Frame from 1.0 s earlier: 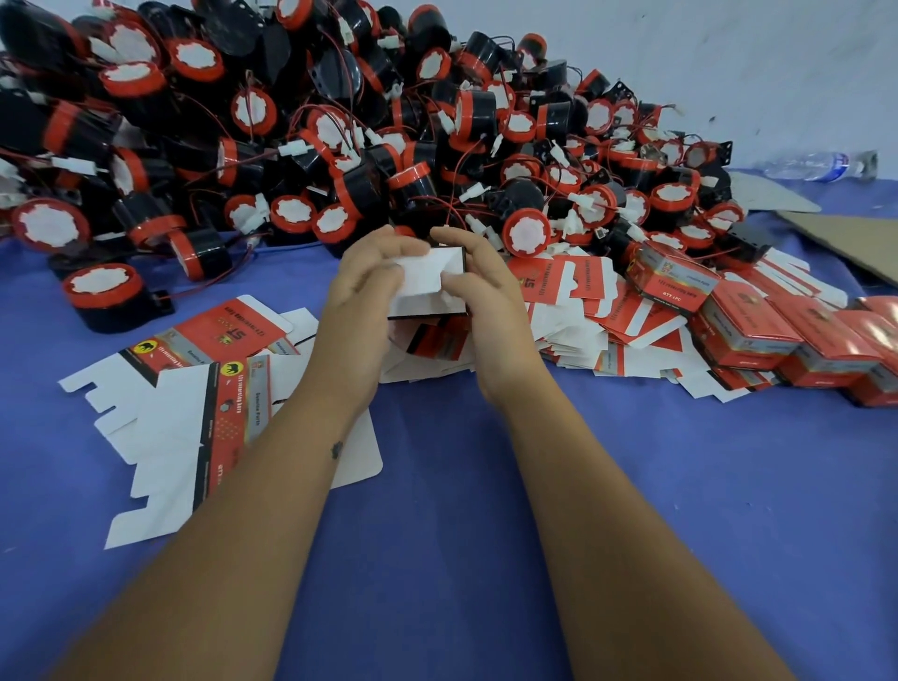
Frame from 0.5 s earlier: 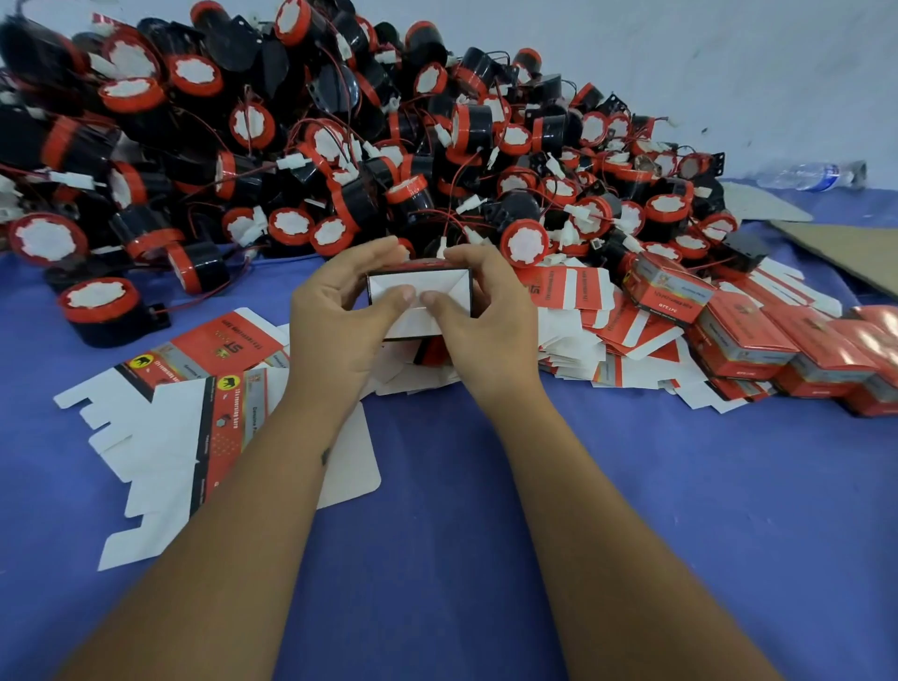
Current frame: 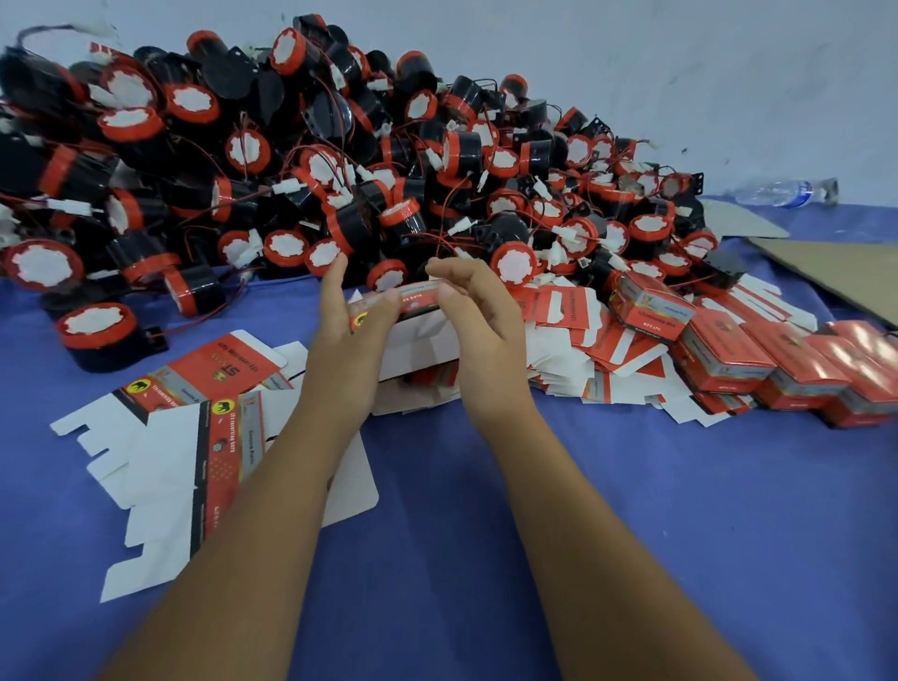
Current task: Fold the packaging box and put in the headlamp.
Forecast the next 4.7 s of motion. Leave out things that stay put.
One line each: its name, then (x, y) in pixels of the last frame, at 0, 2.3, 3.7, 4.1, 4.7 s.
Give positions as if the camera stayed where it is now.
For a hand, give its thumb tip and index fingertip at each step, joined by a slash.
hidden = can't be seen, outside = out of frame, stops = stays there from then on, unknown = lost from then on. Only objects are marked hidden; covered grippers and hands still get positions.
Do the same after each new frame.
red and white packaging box: (410, 323) (316, 259) (404, 297) (390, 298) (412, 291)
black and red headlamp: (512, 260) (482, 232) (433, 295) (431, 285) (415, 307)
left hand: (392, 289)/(345, 241) (330, 272)/(316, 284) (431, 353)/(396, 295) (430, 345)/(406, 310) (424, 354)/(404, 294)
right hand: (441, 288)/(422, 279) (498, 266)/(459, 244) (420, 318)/(428, 282) (429, 319)/(437, 291) (412, 337)/(422, 298)

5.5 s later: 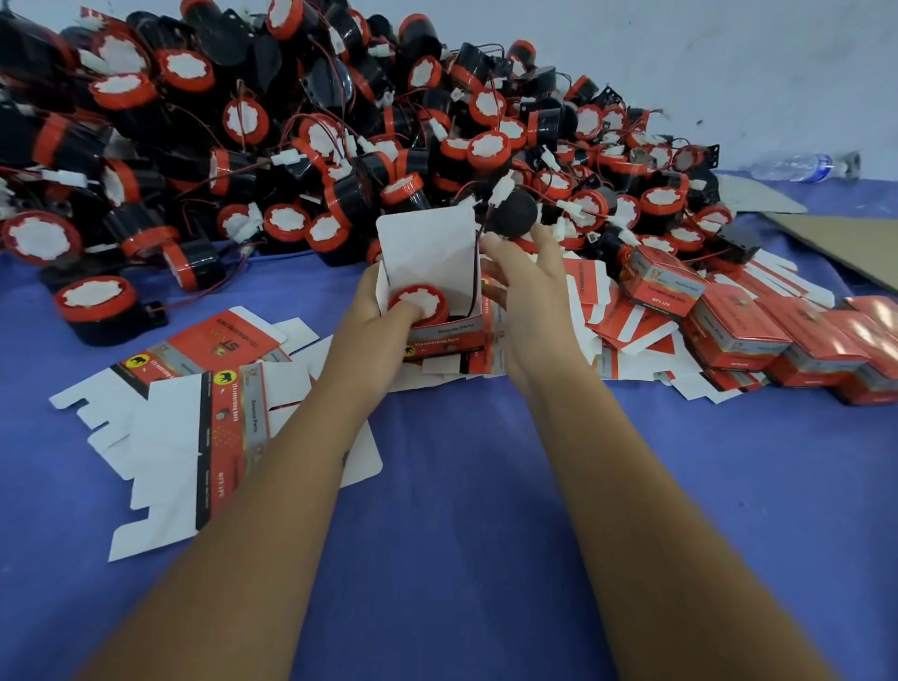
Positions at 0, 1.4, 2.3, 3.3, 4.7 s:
red and white packaging box: (435, 295) (428, 300) (421, 298) (426, 314) (521, 240)
left hand: (419, 296)/(405, 255) (399, 293)/(388, 262) (388, 288)/(406, 272) (405, 296)/(417, 271) (409, 309)/(428, 277)
right hand: (485, 239)/(515, 224) (472, 278)/(459, 241) (451, 296)/(448, 255) (442, 299)/(435, 275) (516, 252)/(551, 236)

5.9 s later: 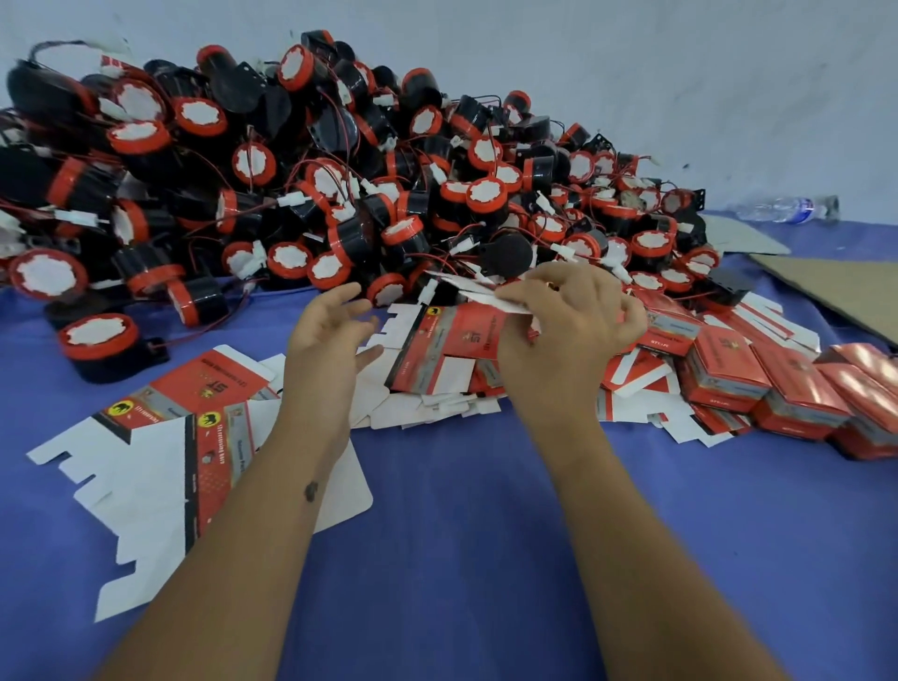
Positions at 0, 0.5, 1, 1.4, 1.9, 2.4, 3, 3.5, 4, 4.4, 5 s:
red and white packaging box: (480, 292) (446, 301) (383, 304) (391, 300) (355, 286) (433, 294) (440, 320) (445, 353) (407, 306) (432, 328) (428, 329)
left hand: (366, 321)/(364, 282) (387, 284)/(394, 250) (359, 274)/(335, 249) (380, 285)/(352, 259) (376, 285)/(323, 276) (412, 307)/(422, 285) (421, 340)/(413, 276) (437, 386)/(443, 311) (394, 326)/(387, 267) (375, 284)/(423, 268) (390, 301)/(405, 272)
right hand: (526, 310)/(506, 293) (474, 309)/(473, 288) (397, 346)/(402, 292) (403, 350)/(419, 305) (400, 348)/(439, 277) (388, 349)/(483, 251) (487, 328)/(461, 279) (464, 349)/(438, 307) (446, 306)/(460, 250) (453, 325)/(447, 285) (445, 306)/(431, 285)

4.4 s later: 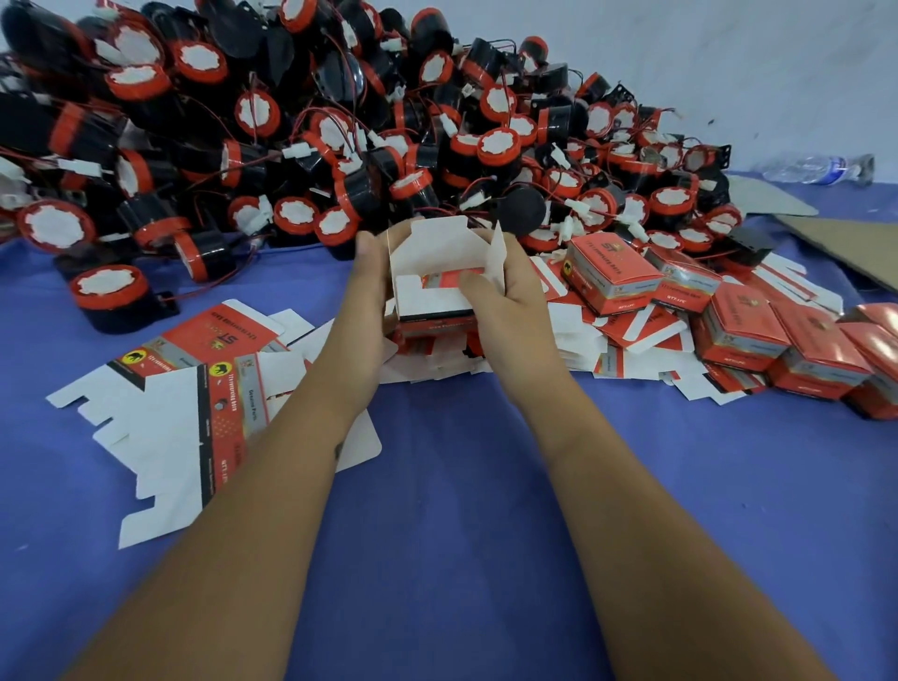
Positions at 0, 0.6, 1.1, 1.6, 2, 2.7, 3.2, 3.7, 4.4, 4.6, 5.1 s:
red and white packaging box: (441, 278) (437, 278) (437, 289) (442, 299) (445, 289) (430, 260) (330, 244) (305, 238) (386, 230) (389, 232) (431, 256)
black and red headlamp: (415, 194) (415, 194) (415, 194) (415, 194) (415, 194) (415, 194) (415, 194) (403, 229) (427, 305) (433, 305) (433, 266)
left hand: (382, 230)/(432, 217) (398, 251)/(413, 217) (404, 272)/(436, 252) (422, 278)/(442, 259) (439, 292)/(439, 243) (410, 261)/(411, 243) (339, 250)/(329, 257) (297, 252)/(325, 243) (410, 260)/(370, 254) (403, 253)/(372, 251) (441, 331)/(416, 267)
right hand: (463, 276)/(457, 234) (455, 255)/(440, 234) (464, 267)/(448, 245) (465, 280)/(442, 256) (456, 281)/(456, 249) (468, 276)/(459, 237) (443, 232)/(442, 165) (443, 215)/(432, 219) (406, 317)/(445, 281) (412, 327)/(445, 281) (468, 287)/(462, 252)

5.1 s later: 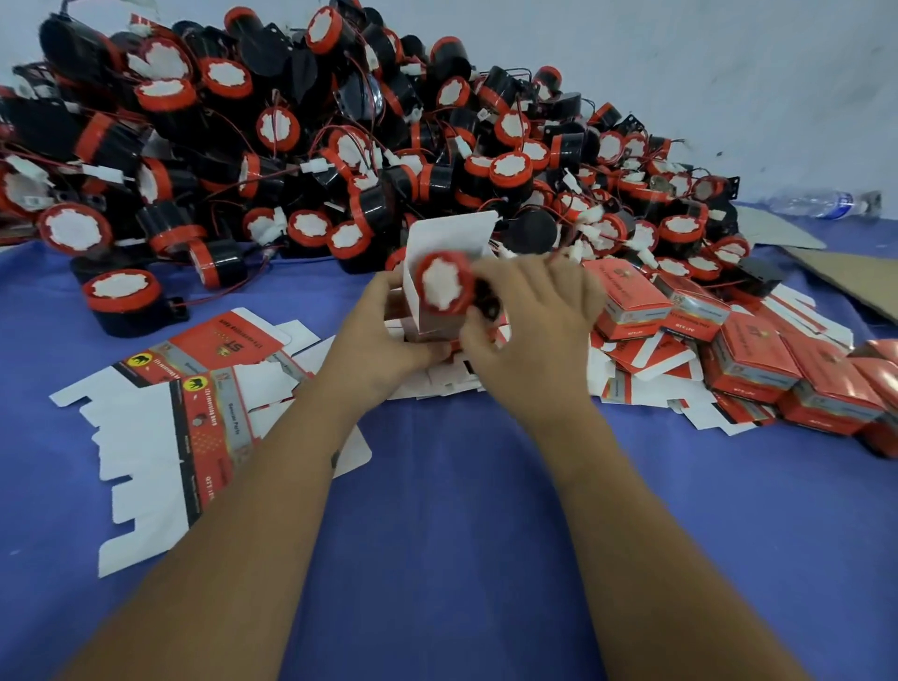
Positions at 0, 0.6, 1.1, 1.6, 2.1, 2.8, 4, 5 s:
red and white packaging box: (442, 274) (451, 291) (443, 283) (426, 283) (435, 306) (431, 301) (433, 306) (435, 325)
black and red headlamp: (445, 284) (447, 308) (437, 310) (418, 306) (423, 315) (420, 320) (420, 318) hidden
left hand: (449, 348)/(427, 284) (446, 361)/(432, 299) (453, 348)/(426, 289) (431, 289)/(411, 275) (438, 300)/(422, 277) (443, 311)/(426, 281) (445, 308)/(423, 280) (396, 294)/(429, 286)
right hand: (478, 305)/(474, 271) (502, 303)/(485, 287) (454, 306)/(470, 297) (444, 313)/(444, 330) (542, 247)/(523, 256) (455, 303)/(458, 286) (463, 302)/(451, 283) (491, 315)/(457, 312)

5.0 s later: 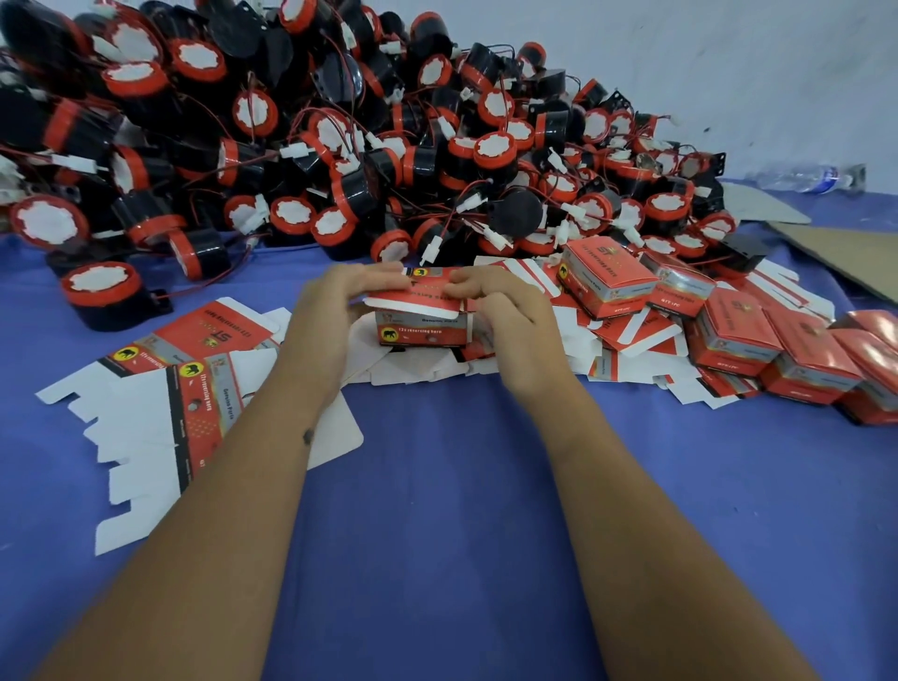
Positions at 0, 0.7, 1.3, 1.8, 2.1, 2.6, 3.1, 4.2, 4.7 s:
red and white packaging box: (421, 309) (425, 304) (430, 307) (431, 306) (431, 305) (429, 304) (437, 301) (655, 279) (655, 279)
flat red and white box blank: hidden hidden hidden hidden hidden hidden hidden (454, 303) (425, 278)
left hand: (381, 279)/(414, 270) (405, 301)/(418, 260) (412, 300)/(414, 269) (407, 307)/(415, 267) (404, 303)/(411, 288) (410, 321)/(405, 305) (401, 311)/(406, 306) (456, 339)/(464, 313) (402, 291)/(397, 253)
right hand: (477, 297)/(443, 295) (443, 296)/(441, 277) (460, 293)/(450, 281) (461, 295)/(456, 290) (461, 300)/(458, 298) (465, 305)/(460, 307) (445, 330)/(459, 298) (471, 294)/(470, 280) (464, 274)/(465, 286)

